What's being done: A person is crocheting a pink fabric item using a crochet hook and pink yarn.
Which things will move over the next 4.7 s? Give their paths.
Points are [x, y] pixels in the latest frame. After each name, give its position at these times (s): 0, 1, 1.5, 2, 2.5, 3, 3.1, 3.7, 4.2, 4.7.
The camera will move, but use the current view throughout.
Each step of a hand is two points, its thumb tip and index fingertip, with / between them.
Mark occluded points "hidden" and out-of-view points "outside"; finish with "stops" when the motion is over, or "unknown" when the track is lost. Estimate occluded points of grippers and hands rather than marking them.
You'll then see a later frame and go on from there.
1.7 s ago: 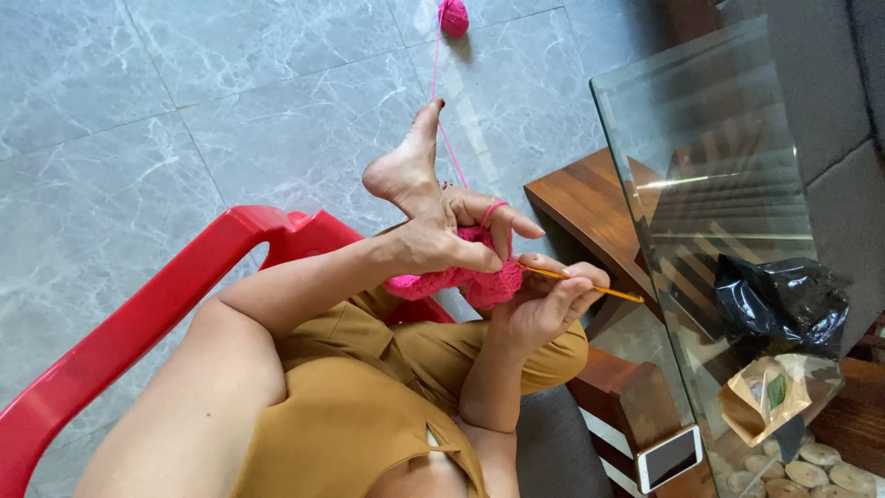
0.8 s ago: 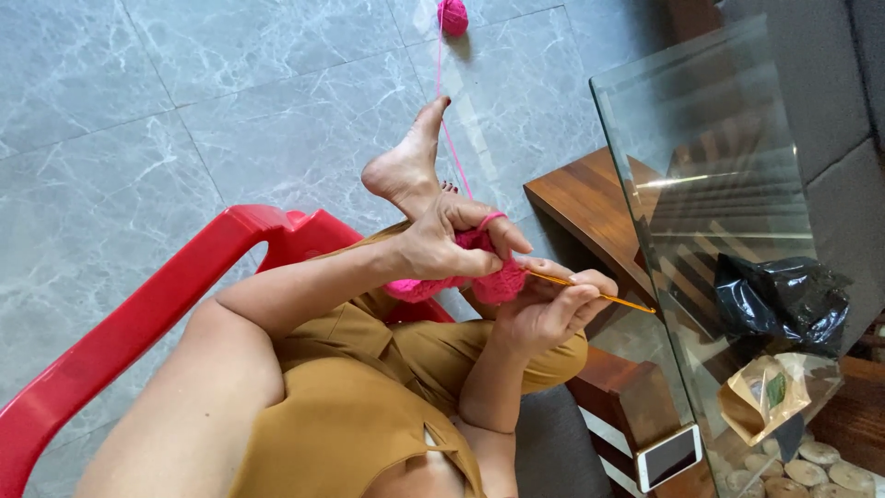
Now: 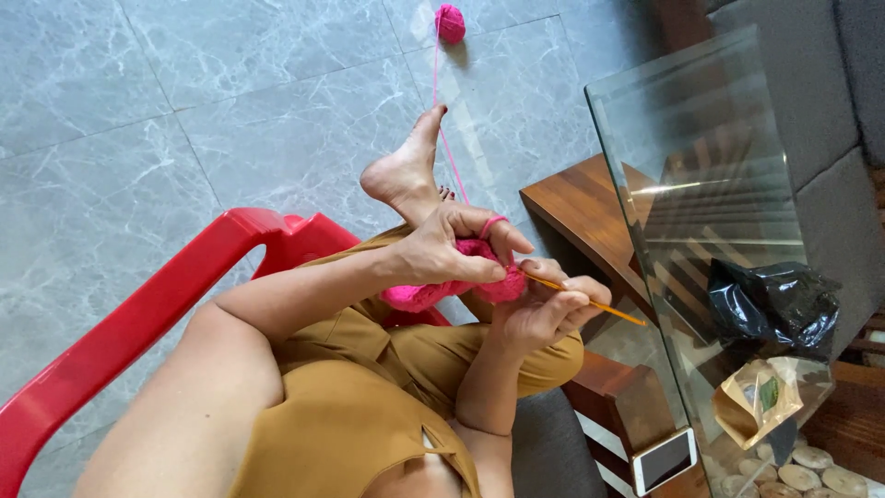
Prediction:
orange crochet hook: [582, 297] [563, 269] [586, 292] [639, 417] [614, 351] [591, 292] [581, 285] [561, 279] [545, 280] [533, 274]
pink crocheted fabric: [465, 278] [461, 282] [482, 296] [524, 387] [510, 290] [483, 304] [475, 289] [462, 280] [489, 266] [460, 299]
pink yarn ball: [449, 24] [449, 24] [449, 24] [435, 17] [427, 21] [425, 33] stops
left hand: [506, 277]/[528, 247] [463, 228]/[454, 227] [443, 192]/[475, 207] [302, 246]/[300, 233] [440, 203]/[424, 215] [462, 221]/[458, 197] [467, 218]/[463, 203] [460, 222]/[421, 226] [518, 263]/[514, 152] [517, 276]/[531, 196]
right hand: [587, 303]/[574, 291] [587, 275]/[572, 268] [607, 299]/[592, 295] [448, 81]/[429, 91] [644, 285]/[630, 284] [604, 293]/[591, 296] [590, 282]/[581, 286] [561, 278]/[554, 279] [543, 277]/[542, 272] [542, 282]/[546, 280]

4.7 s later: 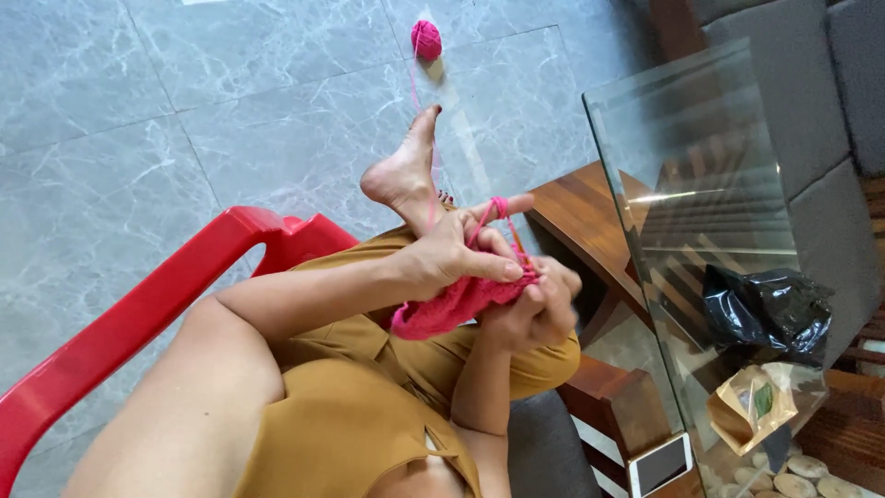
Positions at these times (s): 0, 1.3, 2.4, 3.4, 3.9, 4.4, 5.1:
orange crochet hook: [532, 277] [569, 319] [565, 267] [557, 265] [576, 291] [515, 311] [567, 297]
pink crocheted fabric: [460, 300] [460, 283] [486, 262] [478, 261] [479, 261] [463, 265] [471, 281]
left hand: [517, 278]/[531, 200] [501, 279]/[537, 215] [490, 259]/[524, 224] [494, 268]/[527, 228] [482, 267]/[516, 240] [504, 257]/[497, 247] [510, 268]/[528, 221]
right hand: [541, 284]/[545, 283] [569, 321]/[563, 307] [575, 266]/[563, 265] [581, 271]/[563, 261] [578, 290]/[567, 283] [506, 293]/[520, 291] [571, 310]/[569, 293]

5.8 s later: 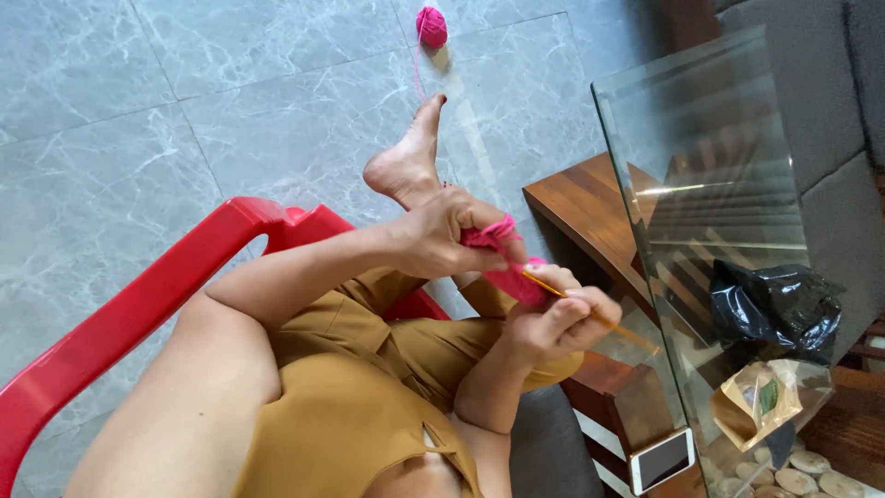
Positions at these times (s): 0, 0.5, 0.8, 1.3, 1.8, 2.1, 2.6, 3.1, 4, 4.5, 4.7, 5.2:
orange crochet hook: [588, 308] [561, 268] [556, 264] [540, 268] [553, 290] [571, 309] [566, 314] [562, 316] [564, 268] [536, 253] [533, 262] [579, 302]
pink crocheted fabric: [501, 263] [485, 265] [483, 263] [496, 248] [475, 267] [475, 267] [474, 268] [482, 272] [481, 270] [487, 250] [469, 265] [480, 260]
left hand: [508, 263]/[522, 264] [506, 262]/[529, 200] [510, 262]/[532, 144] [523, 261]/[539, 158] [503, 272]/[532, 156] [497, 271]/[531, 157] [481, 256]/[547, 196] [474, 257]/[539, 232] [520, 250]/[542, 179] [522, 257]/[534, 169] [519, 261]/[534, 176] [510, 259]/[538, 163]
right hand: [584, 313]/[574, 301] [585, 273]/[572, 269] [573, 272]/[561, 264] [535, 269]/[544, 266] [561, 304]/[553, 291] [579, 317]/[570, 299] [566, 309]/[562, 300] [558, 298]/[547, 298] [575, 271]/[566, 263] [530, 257]/[535, 260] [539, 261]/[544, 264] [587, 311]/[580, 293]

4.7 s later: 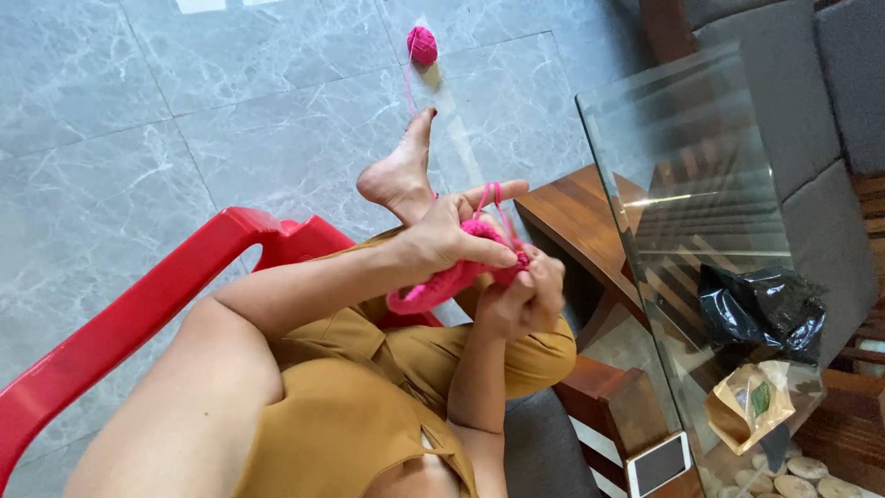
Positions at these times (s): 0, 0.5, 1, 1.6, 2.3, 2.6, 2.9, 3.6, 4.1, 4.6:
orange crochet hook: [526, 267] [570, 304] [555, 321] [579, 303] [587, 291] [571, 277] [582, 290] [549, 267] [552, 275] [564, 308]
pink crocheted fabric: [463, 271] [473, 265] [465, 251] [480, 272] [490, 277] [466, 291] [480, 275] [471, 280] stops
left hand: [511, 265]/[524, 183] [502, 263]/[527, 171] [480, 257]/[545, 215] [492, 259]/[534, 235] [500, 258]/[517, 250] [504, 267]/[517, 237] [506, 260]/[515, 242] [509, 262]/[522, 194] [496, 266]/[518, 178] [489, 262]/[519, 160]
right hand: [531, 266]/[536, 269] [578, 313]/[572, 296] [546, 309]/[542, 303] [579, 298]/[571, 297] [592, 289]/[579, 287] [587, 279]/[574, 276] [591, 288]/[584, 285] [568, 273]/[555, 267] [568, 281]/[556, 273] [570, 314]/[564, 302]

